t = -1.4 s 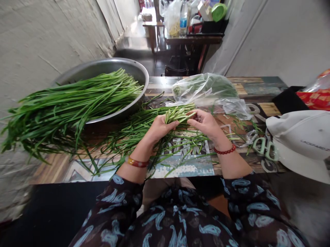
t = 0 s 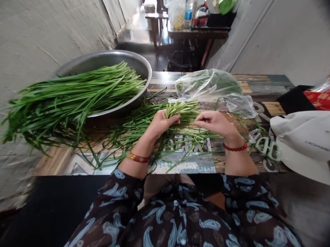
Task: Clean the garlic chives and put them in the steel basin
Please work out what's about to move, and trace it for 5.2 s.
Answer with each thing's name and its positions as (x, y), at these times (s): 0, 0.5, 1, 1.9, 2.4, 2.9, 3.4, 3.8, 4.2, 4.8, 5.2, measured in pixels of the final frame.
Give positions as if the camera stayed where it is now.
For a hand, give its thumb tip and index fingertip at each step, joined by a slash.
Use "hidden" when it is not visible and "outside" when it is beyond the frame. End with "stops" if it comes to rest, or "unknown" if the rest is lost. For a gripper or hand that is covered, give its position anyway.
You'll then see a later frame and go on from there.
bunch of garlic chives: (167, 115) (169, 115) (171, 116) (159, 106) (166, 112) (170, 116) (171, 116) (169, 115) (170, 116) (172, 118) (178, 121)
left hand: (183, 116)/(180, 123) (184, 118)/(181, 122) (186, 122)/(180, 124) (174, 107)/(170, 108) (181, 112)/(179, 116) (186, 118)/(175, 126) (186, 118)/(175, 126) (184, 117)/(175, 126) (185, 118)/(182, 124) (189, 121)/(179, 128) (191, 127)/(185, 129)
right hand: (194, 123)/(194, 126) (189, 121)/(188, 123) (187, 114)/(188, 117) (199, 120)/(197, 122) (197, 111)/(194, 113) (205, 105)/(199, 107) (198, 108)/(196, 114) (194, 110)/(196, 113) (196, 111)/(193, 114) (197, 108)/(195, 111) (200, 108)/(195, 115)

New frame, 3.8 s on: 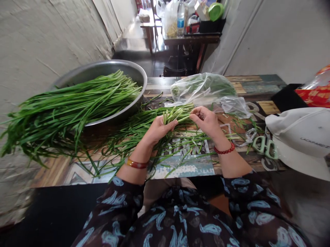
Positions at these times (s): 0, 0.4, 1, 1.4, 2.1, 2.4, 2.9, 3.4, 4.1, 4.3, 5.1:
bunch of garlic chives: (166, 120) (166, 121) (169, 122) (174, 125) (174, 124) (156, 122) (57, 65) (142, 113) (44, 138) (65, 146) (106, 138)
left hand: (180, 121)/(172, 130) (181, 122)/(179, 128) (185, 125)/(176, 133) (188, 130)/(182, 133) (186, 126)/(180, 132) (166, 109)/(165, 110) unknown
right hand: (190, 114)/(192, 117) (191, 115)/(189, 118) (192, 112)/(191, 115) (195, 112)/(191, 119) (197, 123)/(181, 103) (181, 128)/(174, 109) (169, 137)/(165, 124) (129, 105)/(137, 79) (131, 140)/(142, 142) (184, 124)/(184, 129) (132, 157)/(130, 113)

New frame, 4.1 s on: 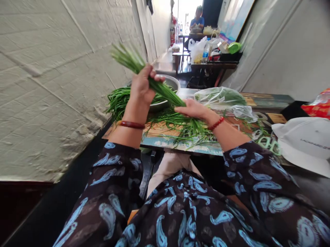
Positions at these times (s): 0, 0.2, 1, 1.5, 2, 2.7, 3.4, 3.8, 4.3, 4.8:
bunch of garlic chives: (161, 89) (153, 101) (164, 105) (153, 105) (146, 98) (142, 90) (145, 91) (150, 89) hidden hidden
left hand: (151, 64)/(151, 72) (128, 75)/(129, 82) (150, 80)/(150, 91) (128, 85)/(128, 88) (155, 97)/(154, 96) (165, 90)/(157, 81) (160, 96)/(159, 86) (184, 107)/(185, 105) (195, 119)/(198, 120) (193, 107)/(193, 111)
right hand: (175, 109)/(180, 112) (203, 113)/(203, 117) (175, 117)/(178, 95) (205, 114)/(200, 110) (180, 142)/(176, 137) (175, 133)/(175, 134) (175, 133)/(175, 133) (184, 120)/(182, 123) (212, 105)/(209, 108) (210, 110)/(209, 111)

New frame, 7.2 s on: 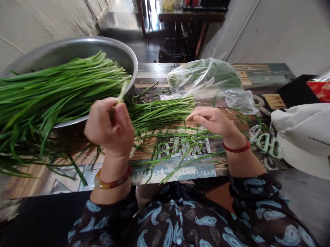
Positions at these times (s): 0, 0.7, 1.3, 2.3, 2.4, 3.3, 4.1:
small bunch of garlic chives: (113, 113) (156, 120) (157, 121) (157, 119) (163, 125) (154, 116) (162, 122)
left hand: (121, 106)/(128, 103) (168, 116)/(171, 118) (169, 117)/(167, 126) (170, 117)/(172, 116) (177, 125)/(177, 124) (164, 112)/(167, 115) (172, 120)/(169, 126)
right hand: (193, 117)/(189, 124) (189, 119)/(188, 121) (193, 119)/(194, 126) (188, 117)/(188, 120) (185, 120)/(185, 123) (192, 117)/(191, 119) (197, 107)/(198, 117)

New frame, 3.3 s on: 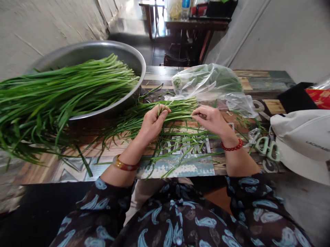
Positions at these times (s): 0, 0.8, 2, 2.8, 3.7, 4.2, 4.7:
small bunch of garlic chives: (158, 114) (165, 120) (165, 122) (167, 122) (165, 122) (161, 116) (144, 105)
left hand: (168, 111)/(170, 114) (175, 119)/(171, 125) (180, 123)/(180, 123) (180, 124)/(176, 128) (178, 123)/(174, 127) (173, 113)/(172, 121) (155, 102)/(158, 111)
right hand: (194, 117)/(193, 119) (199, 108)/(199, 117) (186, 117)/(188, 119) (182, 122)/(180, 109) (190, 115)/(192, 119) (182, 124)/(182, 123) (186, 124)/(190, 130)

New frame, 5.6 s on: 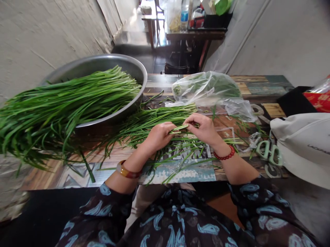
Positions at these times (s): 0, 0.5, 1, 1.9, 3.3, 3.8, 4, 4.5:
small bunch of garlic chives: (171, 131) (153, 115) (121, 111) (166, 125) (165, 123) (156, 118) (157, 118) (165, 125)
left hand: (177, 131)/(174, 137) (164, 113)/(163, 122) (137, 105)/(143, 110) (177, 125)/(170, 133) (174, 123)/(171, 131) (168, 116)/(165, 120) (167, 116)/(168, 117) (174, 125)/(167, 132)
right hand: (185, 124)/(185, 127) (185, 126)/(183, 127) (185, 125)/(185, 126) (184, 124)/(184, 121) (209, 102)/(205, 115) (192, 120)/(192, 119) (193, 116)/(193, 117) (193, 120)/(189, 122)

